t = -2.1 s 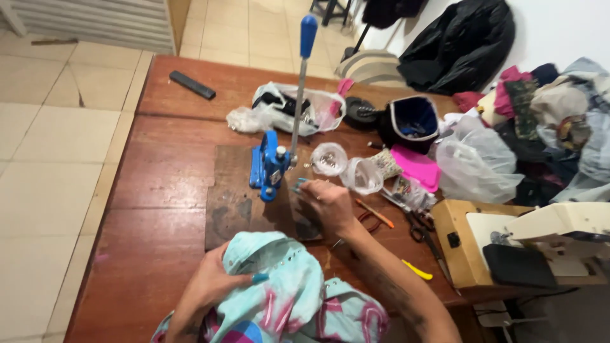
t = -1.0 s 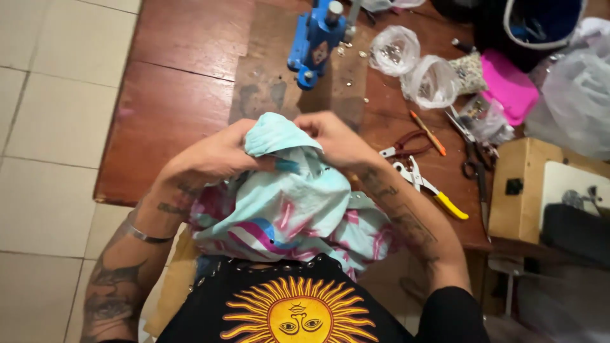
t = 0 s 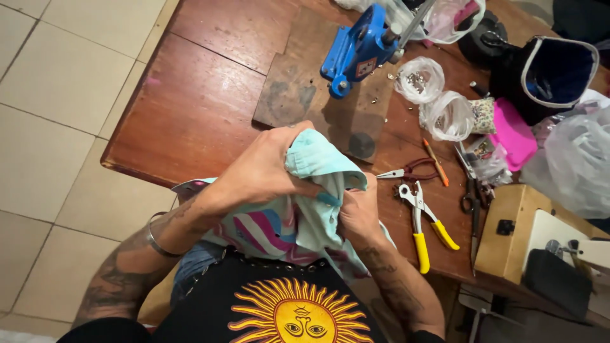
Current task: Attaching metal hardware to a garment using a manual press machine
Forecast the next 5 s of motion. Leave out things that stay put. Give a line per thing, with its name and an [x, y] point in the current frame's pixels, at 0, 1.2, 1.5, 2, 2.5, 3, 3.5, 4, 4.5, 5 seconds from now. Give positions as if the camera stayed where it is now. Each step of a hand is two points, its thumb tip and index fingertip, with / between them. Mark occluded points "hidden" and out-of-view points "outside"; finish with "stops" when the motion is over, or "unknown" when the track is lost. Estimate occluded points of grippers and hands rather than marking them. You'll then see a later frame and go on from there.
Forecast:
light blue garment with pink print: [305, 205] [305, 213] [303, 211] [293, 196] [296, 197] [293, 197] [292, 200] [290, 194] [286, 200] [290, 205]
left hand: [327, 197]/[315, 155] [330, 194]/[320, 167] [318, 181]/[308, 163] [314, 180]/[303, 150] [319, 173]/[315, 144] [317, 166]/[313, 144] [314, 171]/[314, 146] [304, 177]/[309, 139] [295, 194]/[305, 157] [300, 194]/[303, 172]
right hand: [305, 178]/[312, 175] [317, 173]/[325, 188] [319, 178]/[317, 186] [322, 186]/[332, 195] [319, 167]/[310, 170] [316, 165]/[307, 159] [309, 171]/[310, 167] [315, 167]/[314, 170] [315, 174]/[316, 180] [316, 188]/[335, 206]

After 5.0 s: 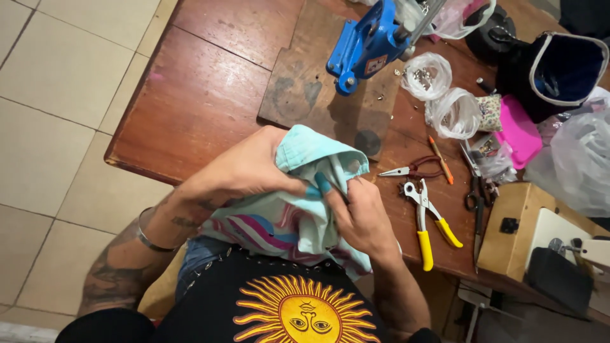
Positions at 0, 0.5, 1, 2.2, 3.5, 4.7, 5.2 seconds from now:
light blue garment with pink print: [300, 205] [298, 213] [299, 216] [310, 212] [318, 188] [317, 192] [317, 196]
small clear plastic bag of metal studs: [426, 76] [426, 76] [426, 76] [426, 76] [426, 76] [416, 67] [422, 68]
left hand: [312, 194]/[315, 171] [312, 196]/[317, 173] [322, 198]/[320, 181] [324, 199]/[320, 186] [341, 169]/[345, 140] [308, 164]/[306, 138] [305, 169]/[305, 140]
right hand: [326, 187]/[345, 205] [318, 182]/[335, 206] [327, 183]/[330, 203] [337, 183]/[340, 189] [346, 156]/[339, 151] [415, 71]/[422, 67] [423, 69]/[435, 67]

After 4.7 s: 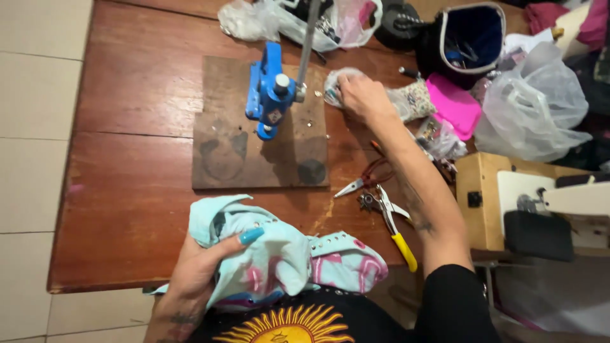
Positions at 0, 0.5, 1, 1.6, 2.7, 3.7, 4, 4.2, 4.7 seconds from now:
light blue garment with pink print: [272, 259] [273, 264] [270, 268] [274, 268] [282, 273] [266, 266] [262, 261] [263, 260] [266, 258]
small clear plastic bag of metal studs: [341, 86] [348, 83] [348, 83] [352, 85] [350, 95] stops
left hand: [252, 237]/[246, 207] [249, 245]/[245, 210] [252, 248]/[247, 212] [256, 253]/[252, 215] [259, 252]/[257, 216] [285, 240]/[265, 229] [282, 233]/[267, 223] [270, 229]/[256, 218] [273, 230]/[261, 219]
right hand: [340, 91]/[346, 84] [348, 85]/[359, 79] [349, 107]/[370, 72] [358, 90]/[358, 88] [354, 101]/[349, 92] [303, 219]/[297, 219] [295, 226]/[289, 225] [318, 182]/[316, 177] [302, 185]/[305, 177]

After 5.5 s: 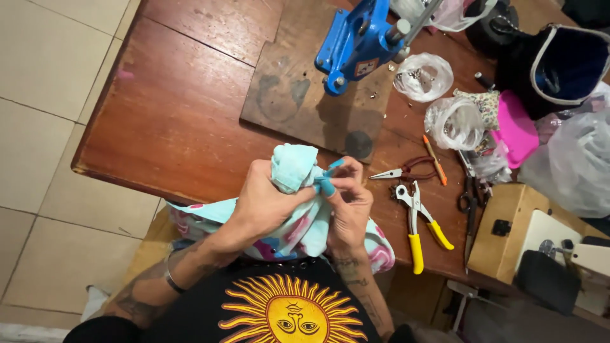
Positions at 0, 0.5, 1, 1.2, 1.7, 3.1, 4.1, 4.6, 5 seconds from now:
left hand: [321, 191]/[309, 185] [313, 193]/[303, 192] [309, 201]/[300, 198] [308, 204]/[303, 196] [313, 203]/[306, 192] [313, 196]/[308, 179] [311, 192]/[297, 182] [318, 184]/[304, 176] [315, 190]/[303, 176]
right hand: [323, 179]/[325, 177] [320, 176]/[321, 174] [317, 188]/[340, 174] [318, 194]/[329, 186] [311, 193]/[320, 196] [331, 176]/[326, 169] [325, 183]/[317, 180] [324, 184]/[314, 184] [312, 186]/[316, 185]

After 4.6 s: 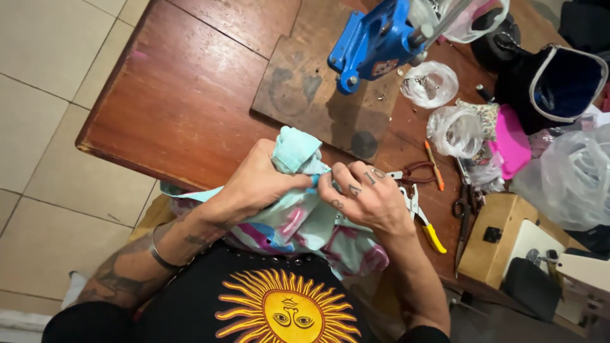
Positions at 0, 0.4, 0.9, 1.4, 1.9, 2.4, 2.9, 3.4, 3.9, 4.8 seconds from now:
light blue garment with pink print: [300, 212] [303, 217] [305, 216] [301, 216] [305, 225] [314, 223] [320, 219] [308, 209] [302, 217] [314, 222]
left hand: [328, 180]/[314, 172] [325, 185]/[314, 172] [326, 191]/[318, 176] [318, 193]/[310, 182] [325, 197]/[318, 179] [330, 195]/[326, 176] [337, 185]/[326, 168] [322, 196]/[311, 188] [315, 198]/[305, 196] [314, 209]/[308, 209]
right hand: [337, 180]/[326, 179] [323, 181]/[326, 181] [333, 178]/[329, 178] [325, 181]/[327, 179] [323, 182]/[316, 173] [333, 191]/[322, 174] [355, 178]/[353, 176] [335, 194]/[338, 188] [330, 198]/[339, 198] [330, 203]/[344, 210]

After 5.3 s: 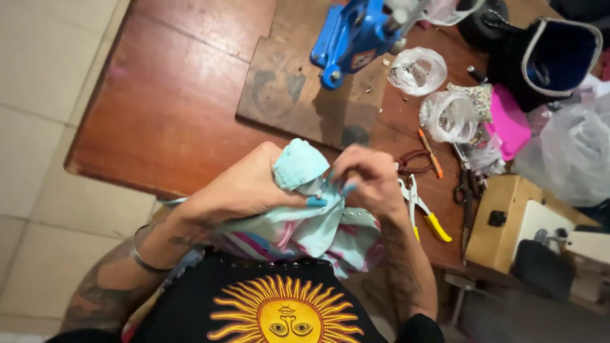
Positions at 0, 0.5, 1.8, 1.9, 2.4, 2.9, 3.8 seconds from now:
light blue garment with pink print: [305, 217] [309, 195] [302, 154] [302, 154] [297, 149] stops
left hand: [319, 206]/[315, 196] [335, 163]/[327, 150] [335, 61]/[324, 62] [332, 62]/[320, 60] [333, 67]/[323, 58] [331, 71]/[323, 57] [328, 71]/[321, 58]
right hand: [347, 178]/[338, 171] [359, 136]/[361, 135] [360, 56]/[366, 49] [359, 57]/[367, 50] stops

